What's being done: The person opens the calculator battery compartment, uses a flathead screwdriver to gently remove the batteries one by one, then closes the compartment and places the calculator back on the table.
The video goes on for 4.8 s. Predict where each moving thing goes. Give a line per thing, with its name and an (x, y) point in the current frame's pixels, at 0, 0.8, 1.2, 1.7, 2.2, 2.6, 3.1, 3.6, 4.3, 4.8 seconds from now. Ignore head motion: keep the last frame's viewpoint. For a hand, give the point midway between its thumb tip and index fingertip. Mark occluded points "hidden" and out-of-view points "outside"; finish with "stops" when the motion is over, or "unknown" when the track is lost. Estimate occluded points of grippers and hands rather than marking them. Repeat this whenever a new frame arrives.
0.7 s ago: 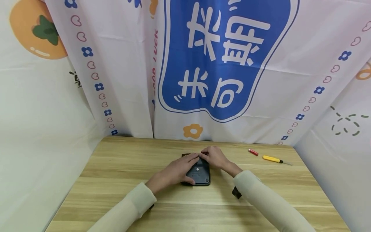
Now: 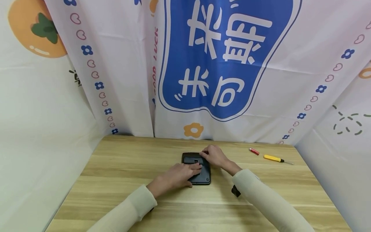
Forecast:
black calculator: (197, 168) (197, 168) (197, 168) (196, 164) (196, 159) (196, 158) (196, 153) (195, 144) (197, 144) (196, 148)
left hand: (192, 178) (193, 178) (192, 178) (191, 173) (192, 165) (191, 161) (190, 155) (186, 149) (186, 147) (185, 146)
right hand: (195, 154) (198, 154) (199, 153) (200, 151) (202, 149) (203, 149) (204, 144) (201, 138) (201, 140) (201, 144)

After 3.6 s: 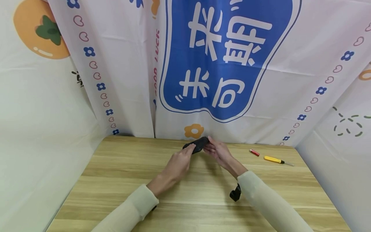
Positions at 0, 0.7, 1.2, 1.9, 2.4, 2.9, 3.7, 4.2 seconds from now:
black calculator: (196, 145) (197, 145) (196, 148) (197, 153) (200, 158) (199, 160) (197, 163) hidden
left hand: (187, 150) (187, 147) (186, 147) (186, 153) (186, 158) (186, 165) (182, 173) unknown
right hand: (202, 139) (201, 141) (201, 145) (204, 145) (199, 143) (194, 144) (187, 146) unknown

